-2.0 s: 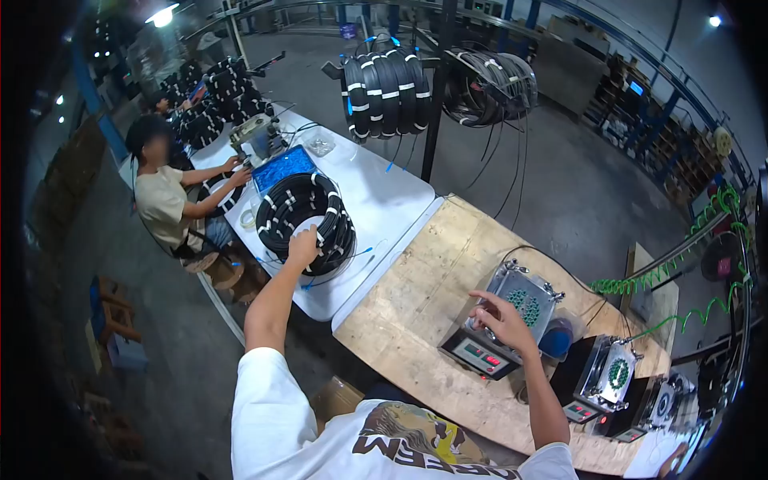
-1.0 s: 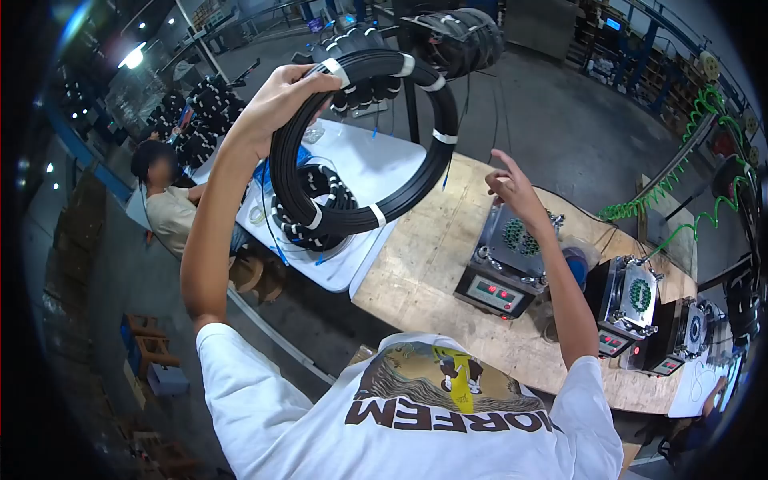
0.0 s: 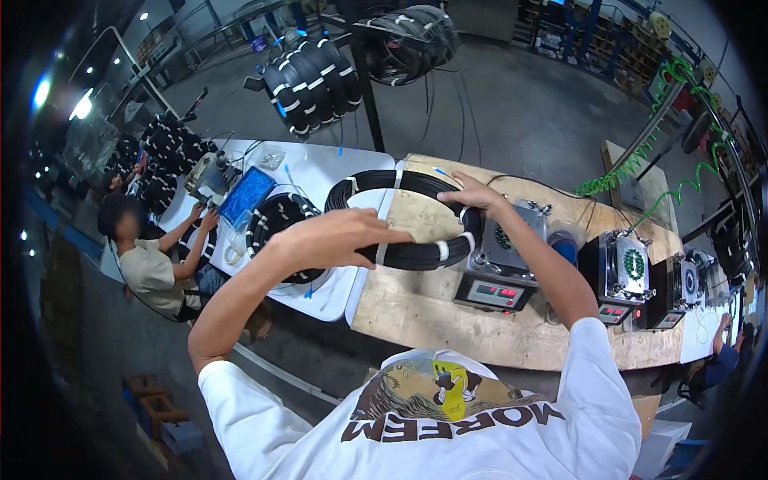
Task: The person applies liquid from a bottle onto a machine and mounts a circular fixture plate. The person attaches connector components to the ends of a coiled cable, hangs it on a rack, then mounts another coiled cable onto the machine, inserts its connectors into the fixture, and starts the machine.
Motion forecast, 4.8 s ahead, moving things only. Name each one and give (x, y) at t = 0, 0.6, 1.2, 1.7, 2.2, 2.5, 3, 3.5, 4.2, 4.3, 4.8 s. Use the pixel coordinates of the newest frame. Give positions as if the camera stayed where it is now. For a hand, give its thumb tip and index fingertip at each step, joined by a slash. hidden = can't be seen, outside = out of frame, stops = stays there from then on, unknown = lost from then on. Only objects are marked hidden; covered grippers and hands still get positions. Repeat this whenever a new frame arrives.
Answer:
black cable coil with white tape: (404, 220) (404, 226) (406, 238) stops
black cable coil with blue connectors: (284, 99) (284, 99) (284, 99) (283, 96) (239, 102) (228, 86) (469, 136) (537, 234) (509, 274) (510, 276) (511, 286)
left hand: (372, 271)/(409, 235) (367, 246)/(382, 246) (351, 214)/(351, 210) (300, 107)/(289, 97) (242, 86)/(239, 87) (239, 54)/(233, 56) (342, 88)/(335, 80) (485, 199)/(476, 211) (466, 254)/(461, 244) (466, 254)/(461, 243) (469, 260)/(463, 241)
right hand: (439, 195)/(450, 180) (439, 215)/(445, 205) (430, 204)/(435, 189) (314, 132)/(305, 113) (361, 137)/(348, 123) (296, 114)/(298, 83) (519, 118)/(532, 92) (596, 231)/(591, 227) (557, 283)/(561, 272) (558, 277)/(562, 264) (571, 256)/(572, 249)

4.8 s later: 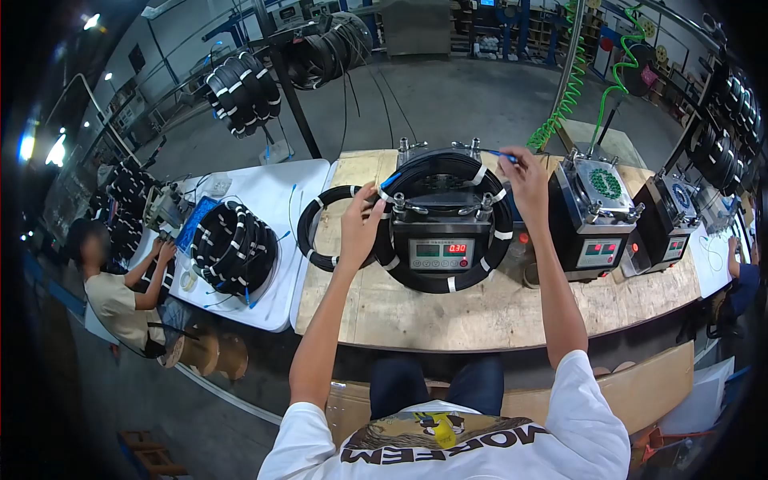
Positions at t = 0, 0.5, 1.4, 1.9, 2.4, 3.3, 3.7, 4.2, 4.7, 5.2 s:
left hand: (382, 202)/(373, 185) (396, 144)/(397, 149) (384, 164)/(387, 159) (379, 178)/(383, 183) (384, 160)/(388, 166) (458, 168)/(460, 164) (469, 202)/(473, 191) (464, 233)/(464, 224) (465, 242)/(466, 235) (464, 232)/(463, 224)
right hand: (503, 160)/(502, 153) (466, 139)/(468, 121) (483, 139)/(481, 133) (507, 157)/(505, 157) (492, 136)/(494, 132) (476, 159)/(472, 138) (490, 179)/(484, 171) (478, 219)/(475, 224) (474, 233)/(476, 232) (484, 210)/(483, 215)

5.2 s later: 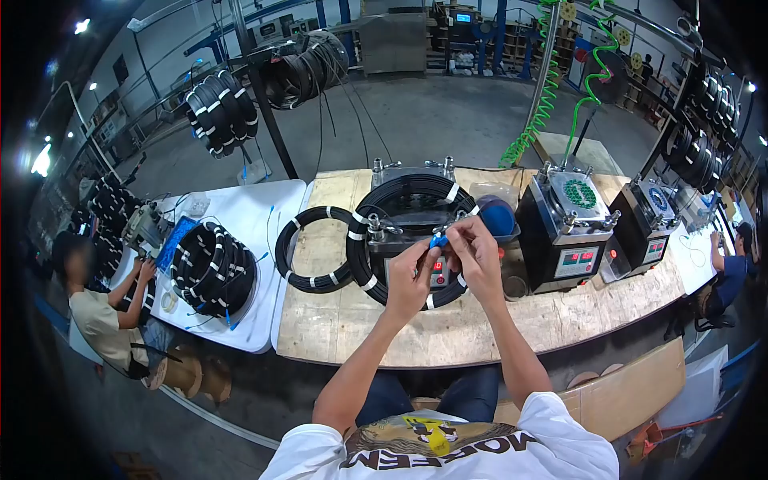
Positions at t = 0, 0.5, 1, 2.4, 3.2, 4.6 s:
black cable coil with blue connectors: (414, 241) (413, 242) (416, 241) (438, 242) (415, 243) (416, 239)
left hand: (437, 250)/(437, 242) (445, 252)/(446, 245) (436, 249)/(439, 243) (432, 249)/(437, 246) (386, 110)/(394, 90) (394, 155)/(393, 149)
right hand: (457, 228)/(456, 233) (448, 237)/(442, 228) (476, 207)/(475, 207) (618, 248)/(618, 233) (429, 126)/(425, 123) (427, 165)/(424, 166)

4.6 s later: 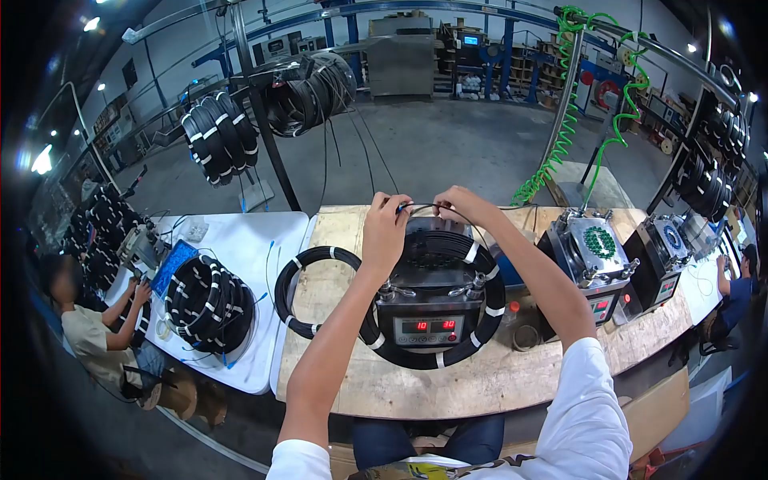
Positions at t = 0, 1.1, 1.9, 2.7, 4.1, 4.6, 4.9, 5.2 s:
left hand: (408, 208)/(408, 201) (407, 204)/(408, 195) (404, 200)/(396, 187) (403, 202)/(398, 189) (422, 225)/(422, 217) (420, 223)/(418, 215) (420, 224)/(418, 220) (421, 227)/(419, 224)
right hand: (443, 215)/(439, 215) (447, 228)/(450, 221) (439, 227)/(436, 219) (439, 226)/(437, 217) (457, 238)/(460, 227) (469, 240)/(469, 233) stops

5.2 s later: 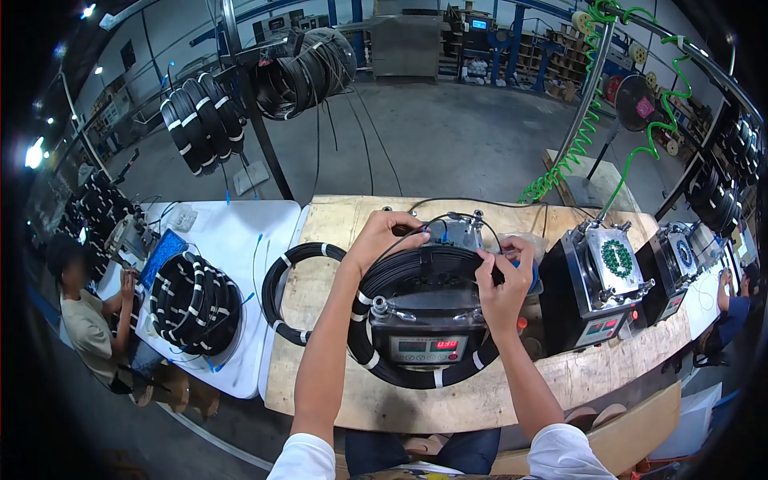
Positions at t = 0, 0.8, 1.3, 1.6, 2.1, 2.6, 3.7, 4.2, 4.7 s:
black cable coil with blue connectors: (426, 316) (431, 325) (430, 323) (430, 327) (433, 322) (436, 328) stops
left hand: (426, 239)/(423, 234) (407, 221)/(415, 217) (367, 292)/(360, 286) (370, 292)/(364, 288) (364, 287)/(363, 281) (376, 293)/(363, 267) stops
right hand: (486, 262)/(485, 252) (496, 260)/(502, 240) (517, 284)/(503, 286) (521, 294)/(505, 298) (516, 272)/(504, 280) (445, 216)/(463, 219) (472, 204)/(471, 203) (483, 206)/(475, 196) (504, 218)/(513, 199)

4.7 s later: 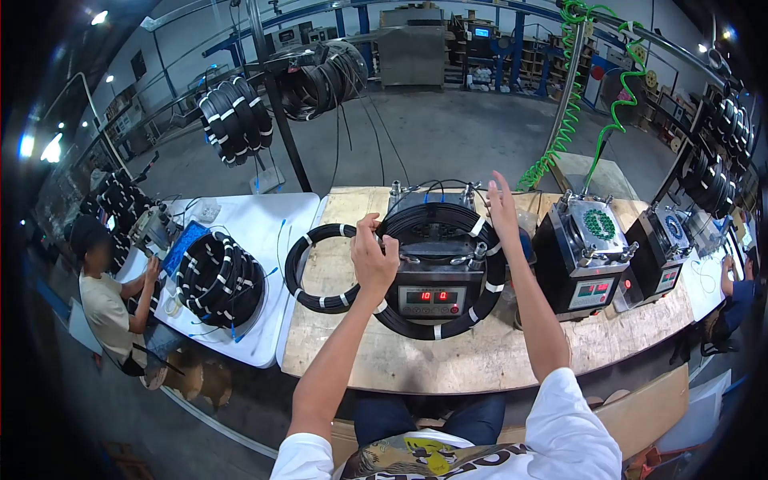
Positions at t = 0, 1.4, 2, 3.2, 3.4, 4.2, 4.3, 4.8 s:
left hand: (385, 237)/(376, 216) (384, 172)/(388, 179) (391, 177)/(382, 179) (386, 254)/(377, 248) (374, 252)/(370, 245) (378, 260)/(371, 256) (376, 259)/(366, 252) (376, 253)/(366, 234)
right hand: (489, 184)/(497, 171) (475, 241)/(496, 211) (474, 241)/(495, 214) (474, 239)/(496, 216) (474, 240)/(496, 218) (473, 240)/(495, 219) (473, 241)/(497, 220) (455, 262)/(491, 228)

